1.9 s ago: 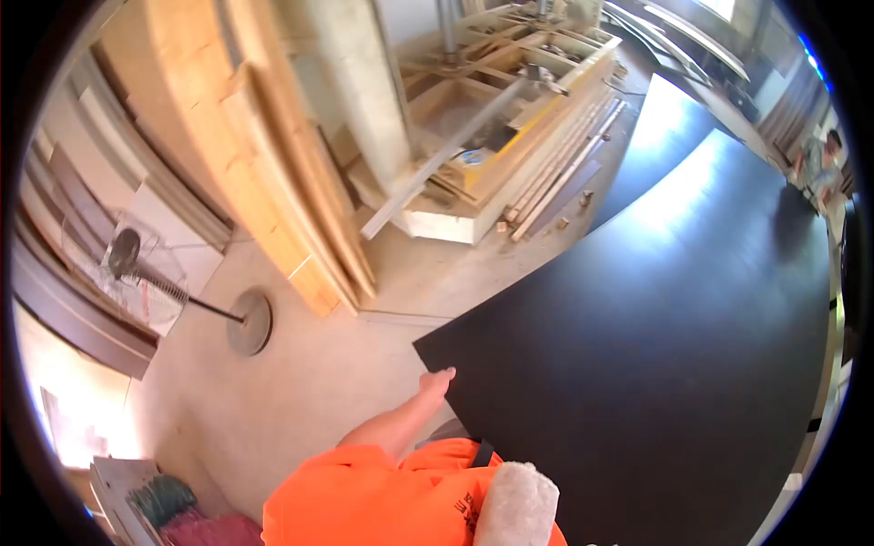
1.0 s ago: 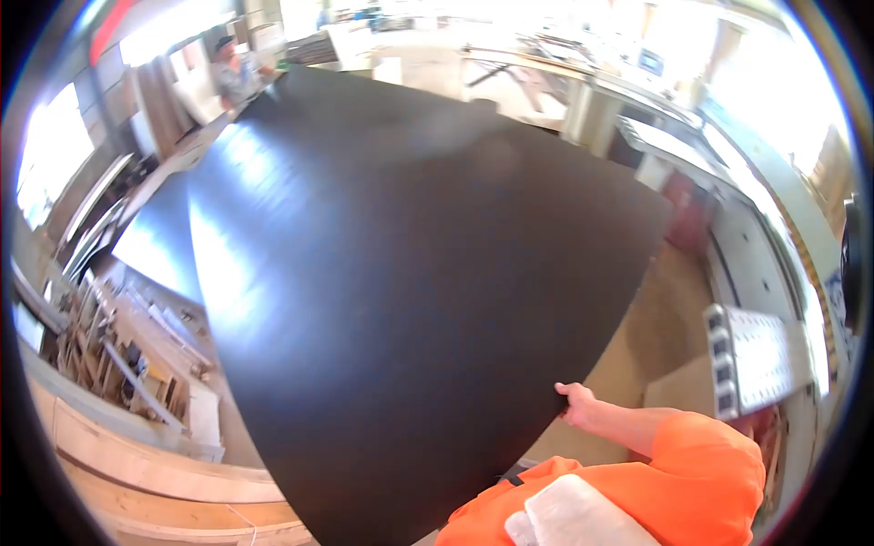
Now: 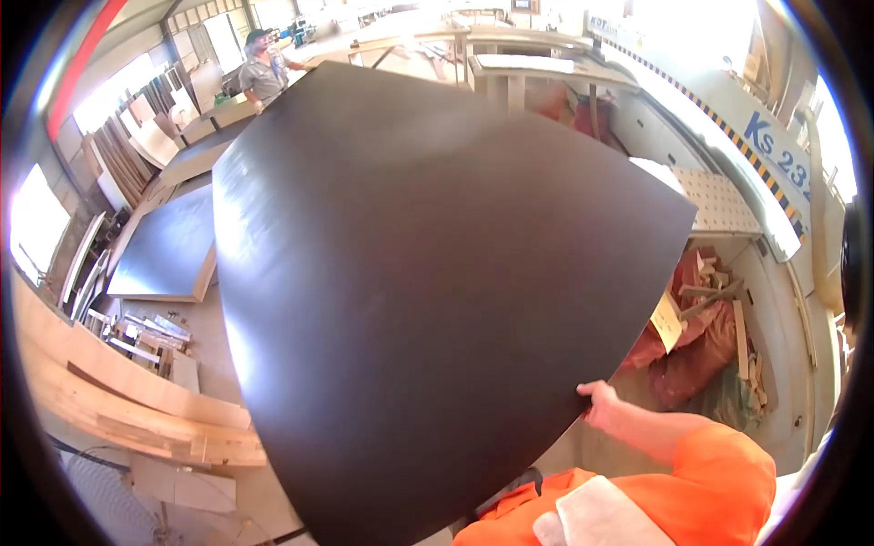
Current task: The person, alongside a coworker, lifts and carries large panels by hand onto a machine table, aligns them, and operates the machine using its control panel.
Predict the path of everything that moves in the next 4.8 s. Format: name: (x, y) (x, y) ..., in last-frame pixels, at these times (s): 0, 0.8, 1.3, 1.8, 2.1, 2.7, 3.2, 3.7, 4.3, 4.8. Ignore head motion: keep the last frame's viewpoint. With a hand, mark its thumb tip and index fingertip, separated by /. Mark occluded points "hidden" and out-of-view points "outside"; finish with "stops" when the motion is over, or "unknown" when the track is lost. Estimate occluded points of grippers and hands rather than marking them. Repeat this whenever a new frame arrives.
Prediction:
large black panel: (430, 266) (579, 280) (657, 252) (665, 229) (620, 201) (589, 139) (573, 103) (592, 103) (592, 82) (624, 105)
left hand: (366, 545)/(367, 541) outside/(531, 545) (590, 496)/(588, 491) (611, 475)/(600, 471) (480, 446)/(471, 443) (480, 218)/(475, 217) (472, 136)/(468, 138) (522, 93)/(521, 100) (534, 76)/(529, 86) (536, 77)/(532, 88)
right hand: (578, 390)/(577, 389) (723, 360)/(716, 366) (735, 325)/(731, 330) (655, 377)/(665, 347) (612, 335)/(630, 308) (569, 195)/(588, 184) (580, 154)/(599, 149) (622, 152)/(637, 149) (628, 138)/(643, 137) (628, 131)/(644, 135)

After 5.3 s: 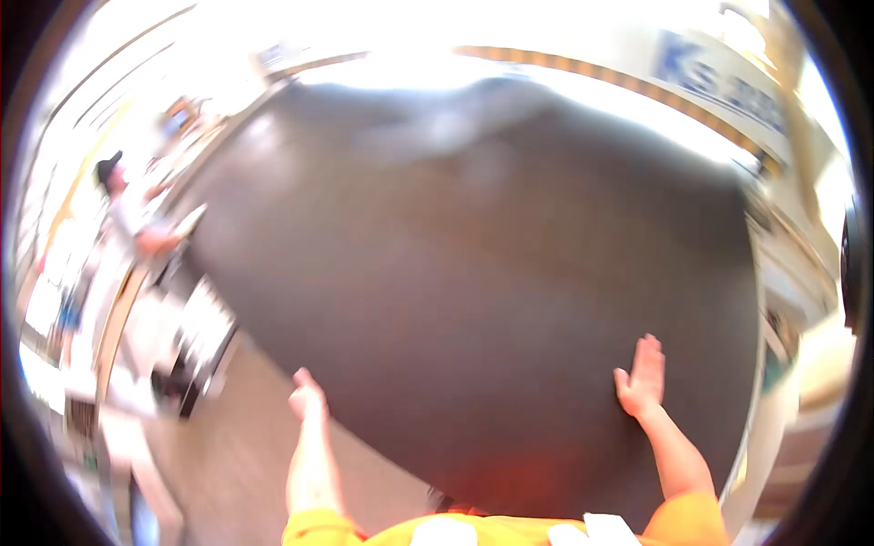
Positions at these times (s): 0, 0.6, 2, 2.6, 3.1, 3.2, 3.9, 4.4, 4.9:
large black panel: (478, 273) (414, 261) (315, 255) (302, 261) (293, 265) (293, 266) (260, 247) stops
left hand: (300, 370)/(313, 391) (297, 369)/(313, 393) (295, 376)/(313, 390) (204, 545)/(208, 534) unknown
right hand: (622, 376)/(647, 342) (589, 334)/(604, 300) (445, 349)/(459, 315) unknown

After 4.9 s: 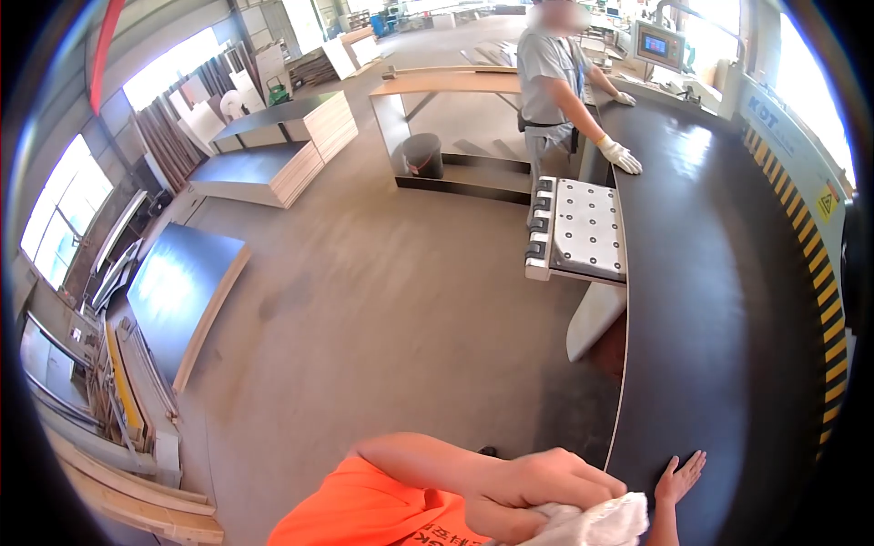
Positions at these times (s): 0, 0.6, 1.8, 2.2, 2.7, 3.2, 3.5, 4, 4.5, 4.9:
large black panel: (724, 293) (726, 316) (755, 354) (748, 364) (741, 345) (736, 316) (735, 311) (733, 305) stops
left hand: outside outside (663, 361)/(666, 333) unknown
right hand: (679, 461)/(702, 452) (679, 462)/(703, 452) (680, 460)/(707, 452) (680, 458)/(706, 451) (685, 454)/(708, 450) (684, 443)/(705, 448) stops

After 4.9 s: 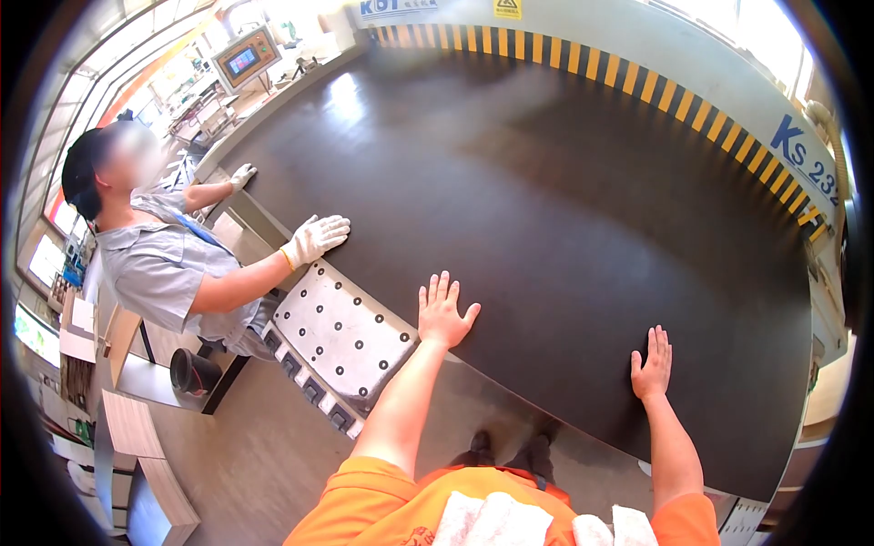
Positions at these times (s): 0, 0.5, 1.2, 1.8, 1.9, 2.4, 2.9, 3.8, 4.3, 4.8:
large black panel: (533, 218) (547, 231) (585, 254) (588, 251) (589, 249) (591, 245) (608, 224) (637, 177) (638, 166) (604, 138)
left hand: (476, 305)/(453, 280) (480, 308)/(451, 284) (484, 315)/(453, 285) (508, 295)/(478, 268) (510, 299)/(480, 271) (519, 290)/(490, 262) (536, 221)/(512, 201) (577, 149)/(555, 135) (579, 144)/(560, 132) (577, 142)/(563, 135)
right hand: (639, 354)/(655, 330) (640, 355)/(656, 332) (685, 448)/(706, 426) (701, 420)/(716, 397) (703, 421)/(718, 398) (708, 412)/(723, 392) (720, 339)/(729, 323) unknown

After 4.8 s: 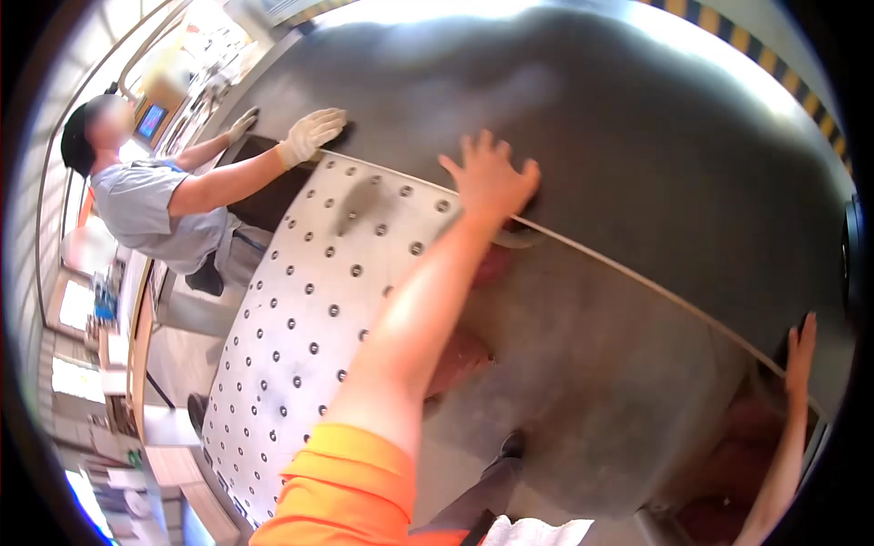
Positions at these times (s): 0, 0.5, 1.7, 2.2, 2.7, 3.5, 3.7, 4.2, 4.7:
large black panel: (601, 136) (499, 80) (380, 51) (399, 63) (386, 51) (366, 73) (364, 71) (370, 64) (375, 57)
left hand: (530, 167)/(503, 148) (525, 162)/(497, 141) (463, 144)/(449, 128) stops
right hand: (795, 333)/(809, 312) (624, 137)/(635, 106) (581, 75)/(579, 50) (582, 76)/(580, 52) (484, 138)/(483, 101) (481, 139)/(482, 105) (476, 139)/(478, 105) unknown

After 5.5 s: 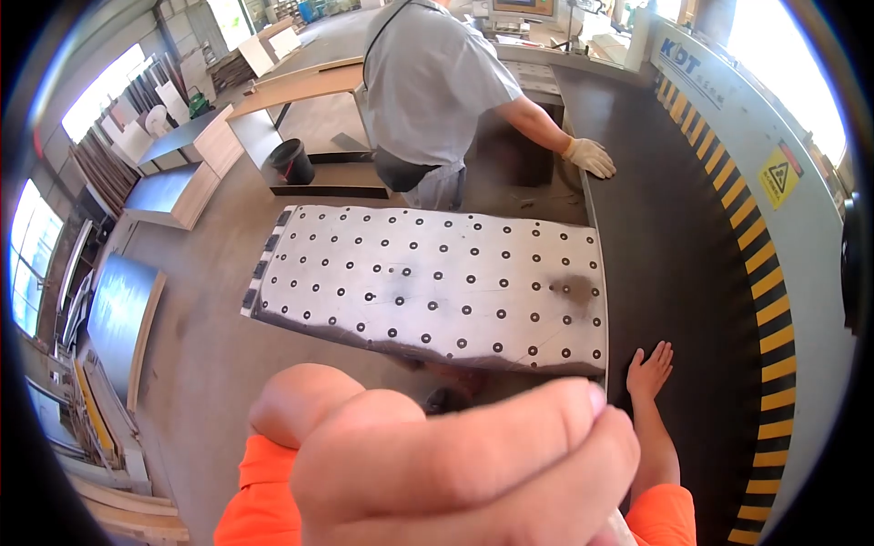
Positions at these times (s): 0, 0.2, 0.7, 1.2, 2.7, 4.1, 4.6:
large black panel: (676, 259) (671, 239) (676, 250) (680, 261) (655, 229) (704, 327) (698, 326)
left hand: (598, 505)/(570, 512) (615, 412)/(598, 399) (603, 477)/(560, 442) unknown

